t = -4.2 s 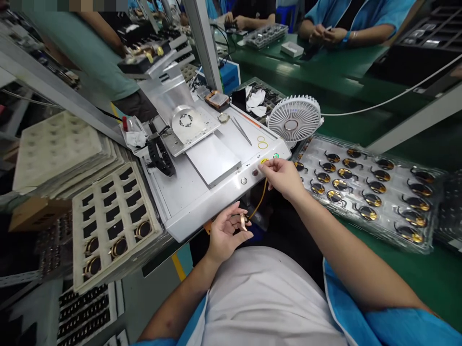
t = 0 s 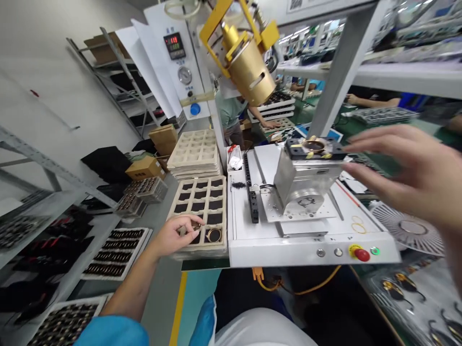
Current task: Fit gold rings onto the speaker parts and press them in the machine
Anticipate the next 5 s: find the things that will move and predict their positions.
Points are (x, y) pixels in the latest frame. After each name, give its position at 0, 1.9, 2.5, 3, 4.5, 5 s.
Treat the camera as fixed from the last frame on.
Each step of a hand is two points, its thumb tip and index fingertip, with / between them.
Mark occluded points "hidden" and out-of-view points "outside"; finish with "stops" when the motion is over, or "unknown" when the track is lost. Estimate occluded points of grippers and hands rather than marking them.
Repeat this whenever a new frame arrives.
gold ring case: (315, 146) (368, 283) (329, 300) (329, 304) (305, 303) (333, 329)
gold ring case: (195, 227) (322, 133) stops
round black speaker part: hidden hidden hidden hidden (312, 265) (338, 276)
left hand: (199, 229)/(191, 238) (336, 313)/(331, 285) (335, 311)/(330, 286) (331, 316)/(326, 291) (310, 327)/(304, 266) outside/(341, 291)
right hand: (335, 161)/(330, 152) (351, 277)/(355, 257) (388, 287)/(391, 276) outside (327, 225)/(338, 227) (343, 275)/(329, 261)

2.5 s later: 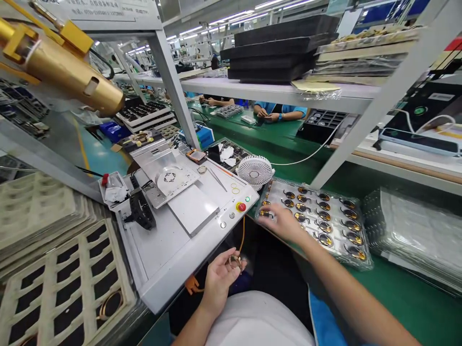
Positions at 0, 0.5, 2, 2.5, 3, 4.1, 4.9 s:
gold ring case: (235, 261) (237, 264) (221, 284) (241, 282) (238, 279) (227, 272) (225, 270)
round black speaker part: hidden hidden (216, 247) (230, 241) (236, 244) (228, 271) (225, 270)
left hand: (238, 267)/(234, 250) (239, 273)/(234, 256) (226, 301)/(215, 251) (249, 296)/(234, 251) (243, 294)/(241, 259) (233, 289)/(219, 259) (230, 289)/(218, 260)
right hand: (261, 220)/(260, 212) (285, 194)/(287, 192) (217, 208)/(224, 204) (227, 240)/(225, 234) (232, 249)/(231, 246) (225, 273)/(234, 261) (218, 272)/(230, 260)

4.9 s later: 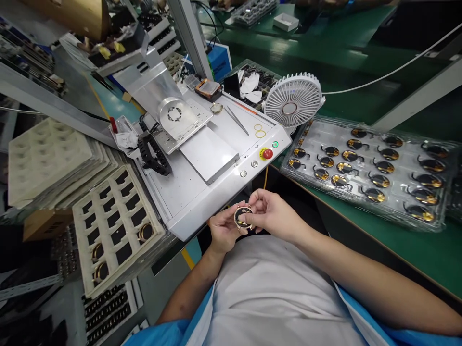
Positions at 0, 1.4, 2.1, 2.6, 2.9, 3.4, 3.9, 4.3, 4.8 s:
gold ring case: (243, 217) (236, 209) (354, 194) hidden hidden hidden hidden hidden hidden
gold ring case: (115, 46) (115, 46) (115, 46) (115, 46) (115, 46) (128, 56) (126, 13) (275, 147) (275, 169)
gold ring case: (145, 233) (145, 233) (145, 233) (145, 233) (144, 240) (124, 234) (107, 88) (142, 72) (143, 72)
round black speaker part: (243, 217) (236, 209) (354, 194) hidden hidden hidden hidden hidden hidden
left hand: (248, 233)/(235, 207) (247, 218)/(223, 191) (255, 217)/(254, 199) (224, 235)/(216, 234) (156, 246)/(146, 248) (125, 236)/(129, 246) (101, 104)/(99, 97) (140, 65)/(148, 68) (141, 97)/(140, 73)
right hand: (236, 219)/(249, 208) (235, 211)/(248, 211) (346, 196)/(354, 208) unknown

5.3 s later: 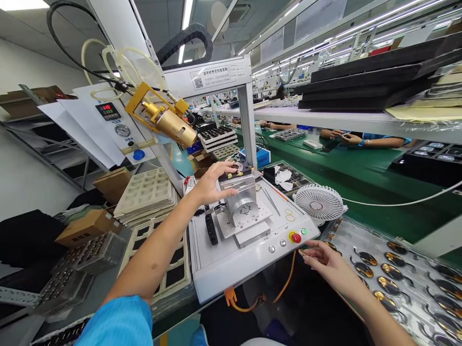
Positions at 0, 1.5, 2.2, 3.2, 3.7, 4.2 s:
gold ring case: (303, 253) (282, 292) (279, 295) (266, 295) (259, 300) (275, 305)
gold ring case: (232, 170) (224, 158) stops
round black speaker part: (331, 246) (331, 246) (330, 246) (274, 267) (254, 257) (276, 263)
left hand: (238, 193)/(237, 172) (282, 299)/(279, 280) (283, 302)/(277, 284) (267, 304)/(271, 272) (269, 322)/(252, 263) (288, 340)/(272, 274)
right hand: (302, 256)/(302, 244) (334, 247)/(330, 243) (332, 247)/(332, 247) (278, 263)/(280, 269) (267, 243)/(272, 247) (275, 262)/(272, 259)

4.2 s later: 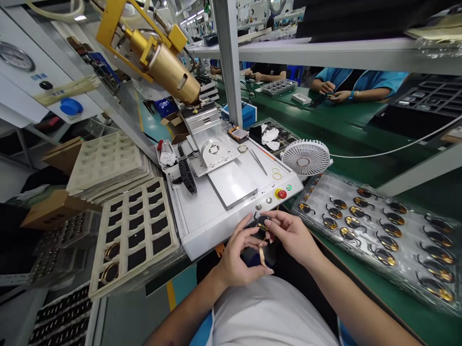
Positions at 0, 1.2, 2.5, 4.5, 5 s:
gold ring case: (262, 256) (254, 247) (245, 233) hidden hidden
round black speaker part: (263, 221) (254, 246) (245, 233) hidden hidden
left hand: (273, 278)/(259, 231) (258, 265)/(248, 233) (247, 243)/(239, 224) (277, 254)/(276, 242) (165, 247)/(153, 255)
right hand: (262, 220)/(258, 217) (252, 248)/(264, 241) (240, 233)/(250, 233) unknown

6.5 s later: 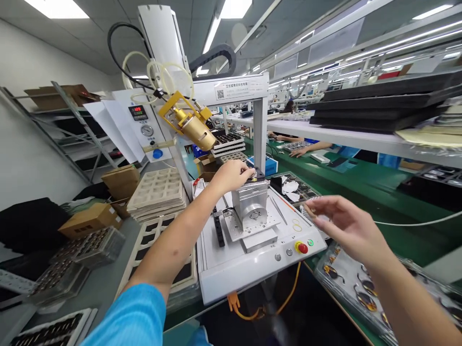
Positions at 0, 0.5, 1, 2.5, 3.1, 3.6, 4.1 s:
gold ring case: (308, 211) (331, 271) (315, 264) (286, 305) (288, 316) (278, 319) (266, 300)
gold ring case: (248, 173) (248, 174) (249, 175) (239, 164) stops
round black speaker part: hidden hidden hidden (331, 263) (300, 283) (290, 289) (273, 269)
left hand: (254, 170)/(251, 179) (251, 171)/(246, 178) (259, 201)/(251, 176) (289, 315)/(285, 292) (284, 334)/(292, 287) (276, 340)/(284, 287) (263, 311)/(269, 272)
right hand: (312, 218)/(310, 206) (334, 272)/(331, 266) (308, 263)/(311, 243) (331, 268)/(331, 265) (309, 294)/(297, 292) (292, 284)/(282, 284) (276, 236)/(280, 239)

